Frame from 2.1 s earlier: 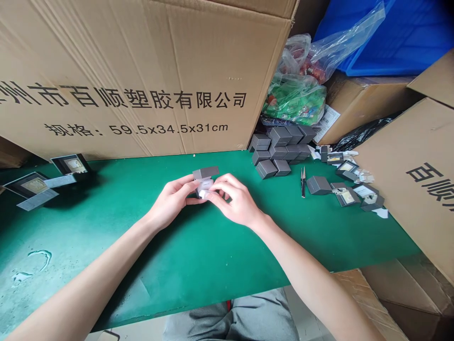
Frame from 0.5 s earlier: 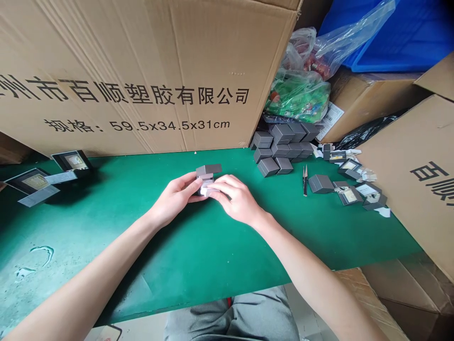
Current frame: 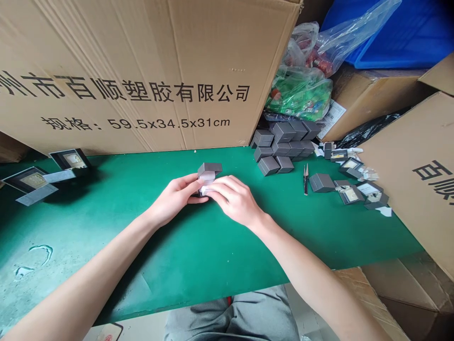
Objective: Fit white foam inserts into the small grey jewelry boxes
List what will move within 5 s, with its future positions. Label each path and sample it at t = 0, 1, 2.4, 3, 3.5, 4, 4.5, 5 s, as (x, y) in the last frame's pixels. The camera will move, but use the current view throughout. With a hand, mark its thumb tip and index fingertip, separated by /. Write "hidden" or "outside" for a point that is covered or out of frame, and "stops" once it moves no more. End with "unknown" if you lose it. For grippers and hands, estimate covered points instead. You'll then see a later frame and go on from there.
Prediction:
left hand: (207, 180)/(214, 175) (206, 183)/(211, 172) (211, 192)/(213, 170) (211, 191)/(213, 170) (211, 191)/(213, 170) (213, 191)/(212, 170) (212, 193)/(213, 171) (205, 186)/(211, 168)
right hand: (209, 193)/(204, 192) (213, 188)/(211, 188) (215, 190)/(210, 188) stops

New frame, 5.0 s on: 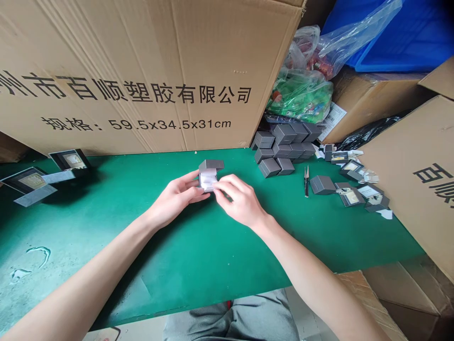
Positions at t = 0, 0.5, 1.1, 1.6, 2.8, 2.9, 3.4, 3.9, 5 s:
small grey ring box with white lining: (209, 175) (209, 176) (208, 174) (207, 175) (212, 185) (212, 185) (213, 183) (211, 179) (210, 180)
left hand: (206, 188)/(211, 170) (208, 186)/(213, 171) (206, 184)/(211, 172) (209, 190)/(212, 171) (210, 190)/(216, 179) (211, 190)/(217, 179) (214, 190)/(217, 176) (213, 187)/(215, 173) (210, 184)/(214, 175)
right hand: (219, 190)/(211, 191) (218, 191)/(208, 190) (219, 189)/(210, 189) (213, 183)/(214, 177) (212, 185)/(211, 181) (212, 185)/(212, 183) (215, 182)/(215, 179) (213, 187)/(216, 173) (211, 187)/(213, 174)

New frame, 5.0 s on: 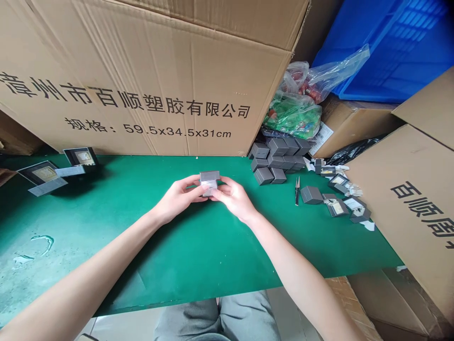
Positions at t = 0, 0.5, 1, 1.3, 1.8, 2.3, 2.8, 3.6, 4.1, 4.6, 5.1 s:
right hand: (210, 189)/(212, 178) (210, 189)/(208, 189) (211, 186)/(208, 188) (211, 186)/(208, 186) (212, 186)/(208, 180) stops

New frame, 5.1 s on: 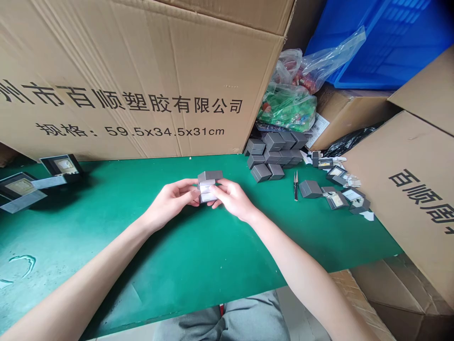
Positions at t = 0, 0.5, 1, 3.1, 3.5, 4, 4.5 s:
small grey ring box: (356, 200) (356, 200) (356, 200) (352, 194) (355, 196) (363, 197) (349, 193)
right hand: (207, 187)/(204, 183) (208, 187)/(204, 183) (208, 186)/(205, 183) (357, 192)/(355, 198) (342, 193)/(351, 192) (355, 201)/(369, 192) (353, 203)/(352, 200)

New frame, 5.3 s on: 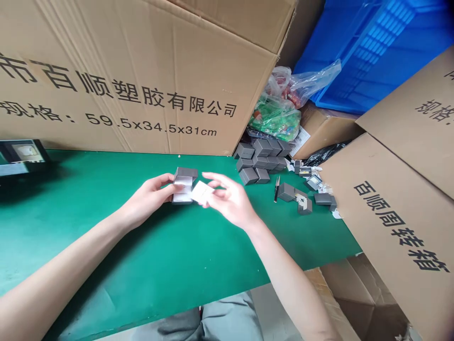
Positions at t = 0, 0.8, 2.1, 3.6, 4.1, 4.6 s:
small grey ring box with white lining: (184, 185) (181, 186) (193, 195) (201, 207) (199, 206) (194, 192)
white square foam insert: (202, 193) (201, 183) (193, 190) (201, 203) (201, 202) (196, 188)
left hand: (187, 186)/(186, 185) (182, 183)/(186, 182) (194, 192)/(196, 191) (199, 204)/(205, 201) (192, 196)/(197, 193) (193, 208)/(190, 175)
right hand: (205, 199)/(203, 178) (206, 189)/(200, 174) (200, 190)/(195, 193) (205, 194)/(205, 195) (203, 192)/(200, 187) (201, 190)/(205, 177)

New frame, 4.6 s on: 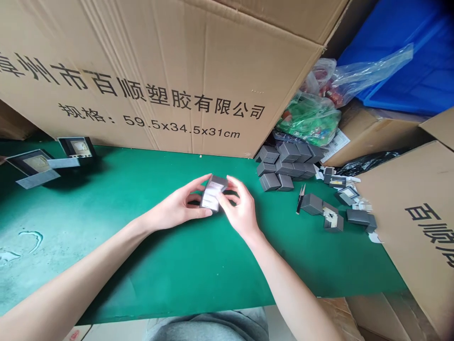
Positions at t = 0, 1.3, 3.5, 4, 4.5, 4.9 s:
small grey ring box with white lining: (214, 193) (215, 195) (351, 219) (351, 222) (349, 221) (348, 220)
open black box with cream interior: (77, 149) (77, 149) hidden (150, 150) (160, 153) (160, 153)
left hand: (211, 211)/(210, 175) (220, 215)/(217, 179) unknown
right hand: (220, 193)/(225, 179) (218, 192)/(220, 192) (355, 226)/(357, 219) (360, 229)/(355, 222) unknown

